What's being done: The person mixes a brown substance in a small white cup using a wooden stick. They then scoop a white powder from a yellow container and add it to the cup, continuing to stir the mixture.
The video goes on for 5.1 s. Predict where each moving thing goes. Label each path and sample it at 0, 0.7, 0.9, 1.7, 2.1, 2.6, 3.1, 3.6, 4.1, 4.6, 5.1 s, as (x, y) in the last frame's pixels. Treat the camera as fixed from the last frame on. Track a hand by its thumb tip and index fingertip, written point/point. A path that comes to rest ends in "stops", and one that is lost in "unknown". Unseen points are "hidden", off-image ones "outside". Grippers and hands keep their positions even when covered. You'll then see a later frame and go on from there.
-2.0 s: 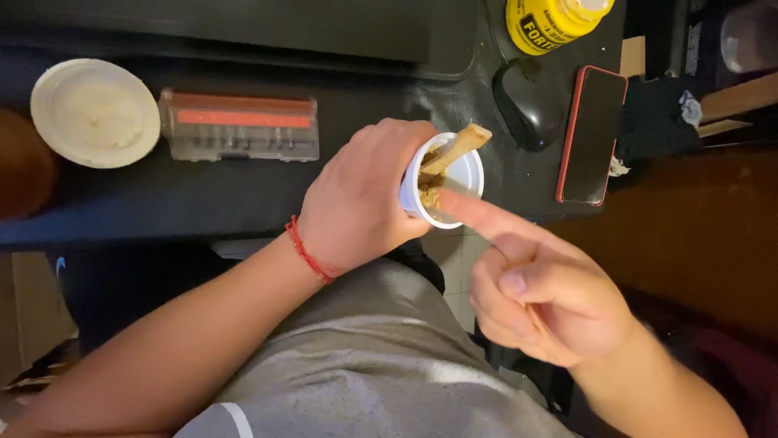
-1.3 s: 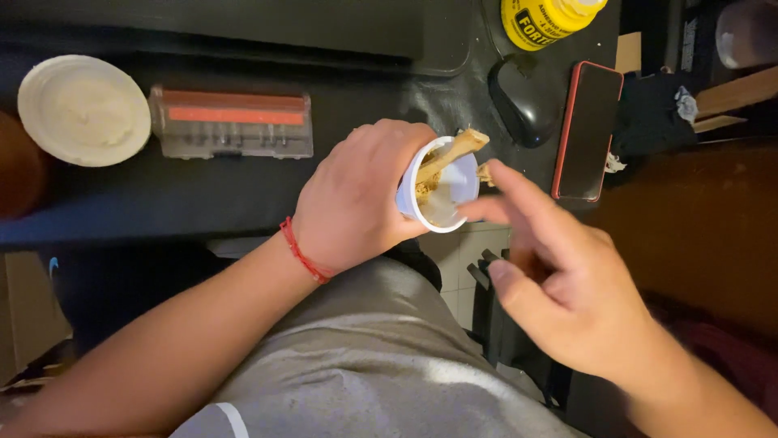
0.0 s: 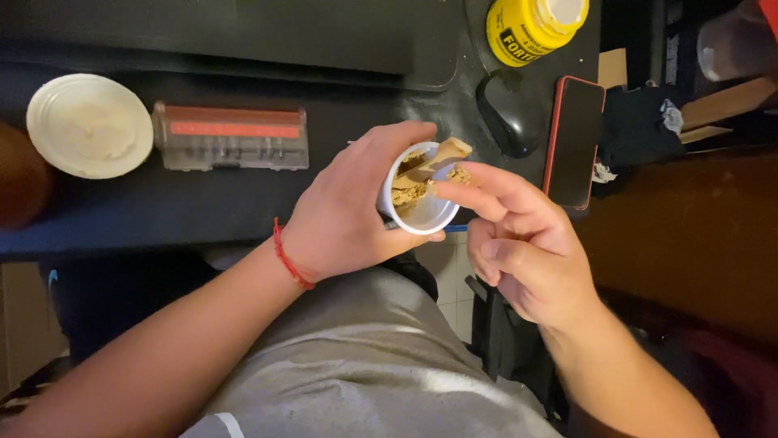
small white plastic cup: (422, 189) (423, 219) (424, 219) (430, 227) (426, 218) (417, 197) (411, 195) (412, 192) (408, 192) (385, 187) (385, 187)
left hand: (440, 236)/(431, 135) (443, 219)/(441, 156) (450, 226)/(442, 160) (441, 219)/(446, 173) (441, 225)/(440, 159) (432, 230)/(436, 137) (431, 222)/(437, 135) (435, 224)/(437, 131) (438, 234)/(414, 131) (532, 421)/(447, 184) outside/(550, 238)
right hand: (483, 249)/(464, 172) (426, 290)/(421, 186) (433, 288)/(430, 186) (480, 249)/(432, 220) (481, 243)/(421, 221) (425, 202)/(439, 203) (424, 205)/(441, 211) (434, 189)/(425, 189) (422, 191)/(438, 195) (448, 229)/(430, 159) (530, 266)/(472, 127)

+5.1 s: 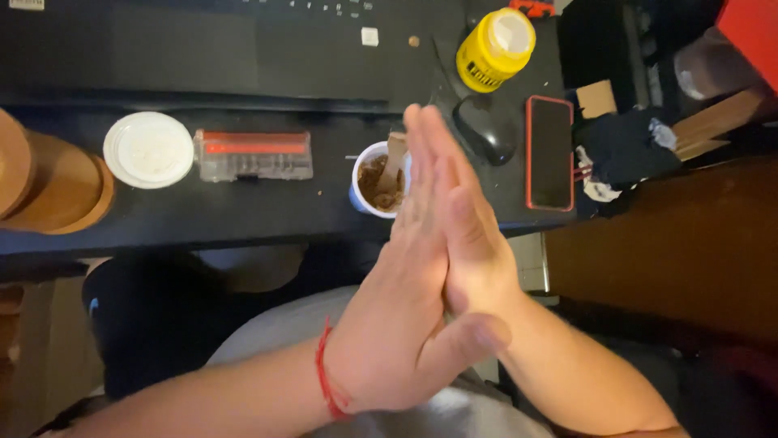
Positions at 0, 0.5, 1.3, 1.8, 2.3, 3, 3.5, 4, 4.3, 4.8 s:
yellow glue jar: (495, 50) (495, 50) (495, 50) (495, 50) (495, 50) (495, 50) (495, 50) (511, 40) (514, 83) (305, 218)
left hand: (491, 329)/(459, 157) (468, 243)/(428, 146) (136, 355)/(124, 358) (273, 405)/(304, 342) unknown
right hand: (463, 193)/(430, 117) (431, 149)/(429, 174) (359, 336)/(358, 319) (267, 363)/(238, 307) (359, 326)/(326, 288) (274, 204)/(277, 125) (522, 41)/outside (481, 66)/outside (470, 148)/outside (406, 144)/(402, 104)

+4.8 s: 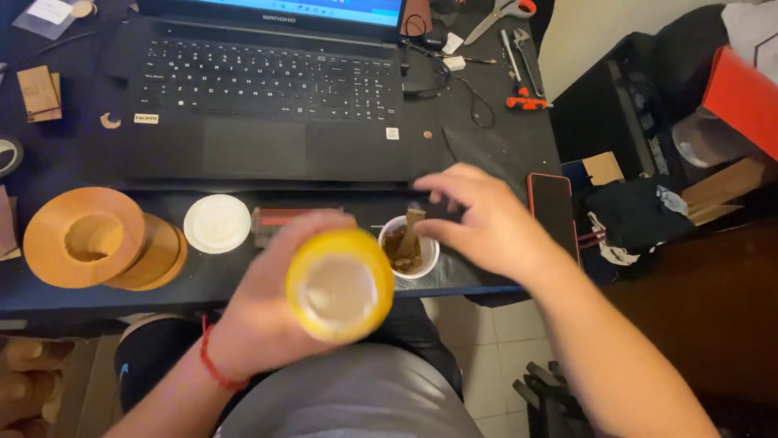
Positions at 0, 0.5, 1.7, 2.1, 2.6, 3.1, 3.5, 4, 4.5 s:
flat wooden stick: (411, 231) (435, 219) (457, 232) (501, 320) (439, 299) (420, 307) (422, 303) (423, 301) (428, 291)
yellow glue jar: (339, 282) (381, 325) (393, 318) (376, 273) (376, 269) (371, 268) (369, 265) stops
left hand: (365, 334)/(345, 222) (390, 367)/(391, 276) (401, 353)/(396, 266) (390, 291)/(369, 225) (386, 273)/(374, 225) (390, 273)/(370, 221) (389, 272)/(368, 218) (388, 269)/(369, 217) (384, 258)/(365, 216)
right hand: (420, 222)/(416, 191) (459, 205)/(462, 211) (497, 230)/(504, 237) (554, 352)/(564, 340) (455, 320)/(477, 320) (435, 335)/(454, 333) (434, 339)/(454, 338) (431, 335)/(453, 333) (439, 303)/(446, 311)

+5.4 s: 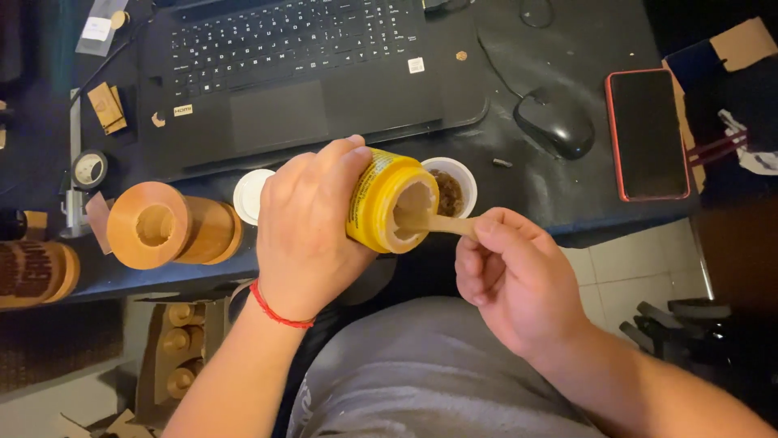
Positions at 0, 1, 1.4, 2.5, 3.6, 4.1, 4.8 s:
flat wooden stick: (442, 224) (461, 173) (459, 169) (459, 178) (430, 200) (462, 166) (526, 148)
yellow glue jar: (390, 202) (381, 182) (370, 186) (364, 188) (359, 190) (363, 197) (316, 230)
left hand: (401, 198)/(365, 158) (396, 217)/(358, 152) (394, 215)/(359, 162) (391, 222)/(335, 155) (393, 224)/(327, 156) (396, 249)/(343, 161) (360, 269)/(300, 200)
right hand: (477, 227)/(484, 255) (517, 184)/(509, 229) (519, 184)/(515, 204) (523, 203)/(501, 180) (491, 195)/(488, 210) (538, 165)/(532, 191) (585, 160)/(595, 164)

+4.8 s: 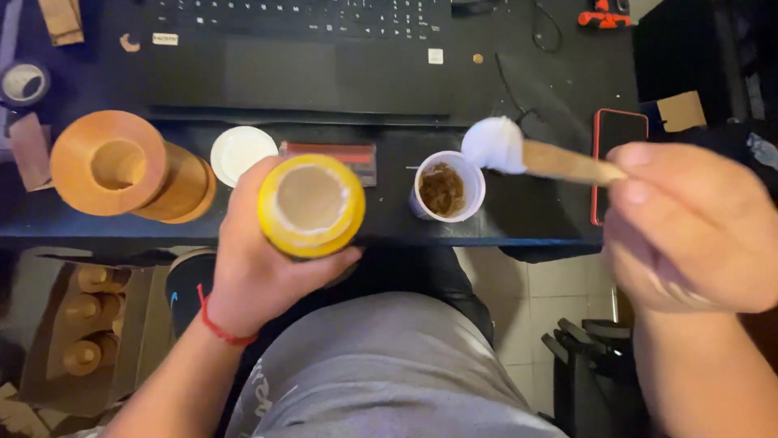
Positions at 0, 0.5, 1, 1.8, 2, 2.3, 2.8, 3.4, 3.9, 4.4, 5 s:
small white plastic cup: (447, 187) (447, 187) (447, 187) (447, 187) (447, 187) (447, 187) (449, 210) (452, 210) (445, 212) (443, 207) (443, 214)
flat wooden stick: (553, 161) (463, 197) (460, 190) (454, 179) (454, 179) (454, 179) (454, 210) (464, 214) (461, 204) (460, 209) (447, 231)
yellow glue jar: (311, 206) (307, 243) (589, 194) (605, 60) (601, 55) stops
left hand: (355, 254)/(304, 170) (351, 277)/(290, 198) (590, 257)/(568, 76) (354, 234)/(358, 214) (345, 239)/(353, 227) (444, 259)/(394, 141) (456, 221)/(444, 204) (466, 218)/(460, 197) (463, 231)/(455, 204) (461, 228)/(457, 192) (464, 231)/(448, 206)
right hand: (612, 181)/(622, 187) (505, 202)/(480, 196) (545, 276)/(777, 98) (586, 81)/outside (603, 90)/(695, 8) (506, 176)/(508, 115) (501, 227)/(472, 219) (485, 247)/(480, 222) (475, 232)/(472, 213) (488, 224)/(472, 210) (462, 236)/(456, 229)

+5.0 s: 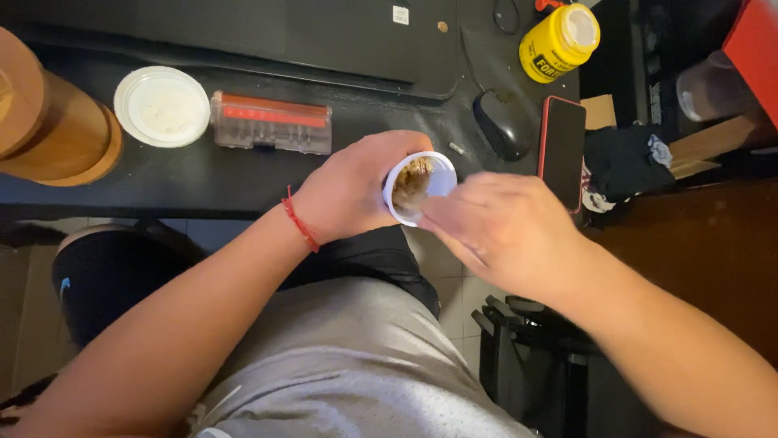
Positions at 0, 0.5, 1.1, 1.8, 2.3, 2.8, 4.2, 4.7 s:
small white plastic cup: (419, 189) (418, 189) (412, 189) (414, 187) (405, 178) (406, 181) (411, 224) (407, 213)
flat wooden stick: (416, 208) (427, 175) (416, 176) (421, 207) (403, 171) (427, 161) (408, 231) (403, 221)
left hand: (432, 209)/(417, 182) (427, 208)/(423, 178) (424, 212)/(423, 165) (429, 215)/(418, 178) (395, 225)/(426, 163) (392, 227)/(427, 167) (422, 229)/(413, 213) (417, 234)/(398, 207)
right hand: (434, 213)/(429, 206) (455, 198)/(441, 197) (428, 183)/(431, 186) (431, 230)/(437, 214) (423, 179)/(422, 179) (450, 185)/(451, 166) (428, 247)/(427, 241) (416, 219)/(409, 221)

